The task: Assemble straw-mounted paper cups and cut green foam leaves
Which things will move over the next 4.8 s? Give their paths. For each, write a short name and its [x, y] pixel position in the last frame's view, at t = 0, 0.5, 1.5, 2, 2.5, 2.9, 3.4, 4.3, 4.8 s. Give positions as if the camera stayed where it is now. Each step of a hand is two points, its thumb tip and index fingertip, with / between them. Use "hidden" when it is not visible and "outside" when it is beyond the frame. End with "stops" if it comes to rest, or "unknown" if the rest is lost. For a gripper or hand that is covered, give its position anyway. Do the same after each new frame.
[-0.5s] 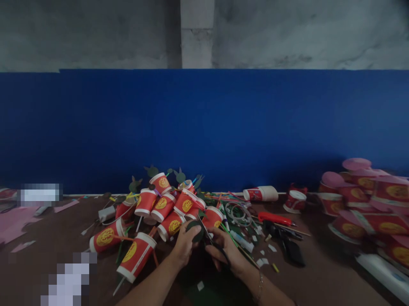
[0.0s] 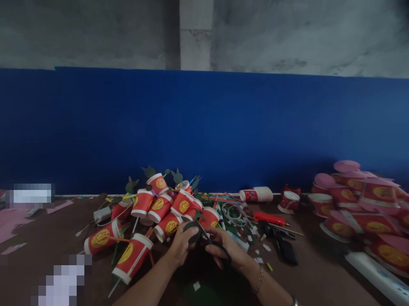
black-handled scissors: [208, 241] [214, 240] [231, 223] [227, 225] hidden hidden hidden hidden hidden
dark green foam sheet: [204, 277] [210, 276] [220, 275] [215, 274] stops
right hand: [207, 249]/[199, 233] [211, 252]/[201, 236] [223, 218]/[228, 220] [221, 223]/[226, 223] [219, 233]/[222, 227] [220, 235]/[219, 228] [224, 237]/[219, 227] [220, 237]/[214, 232] [223, 239]/[216, 234]

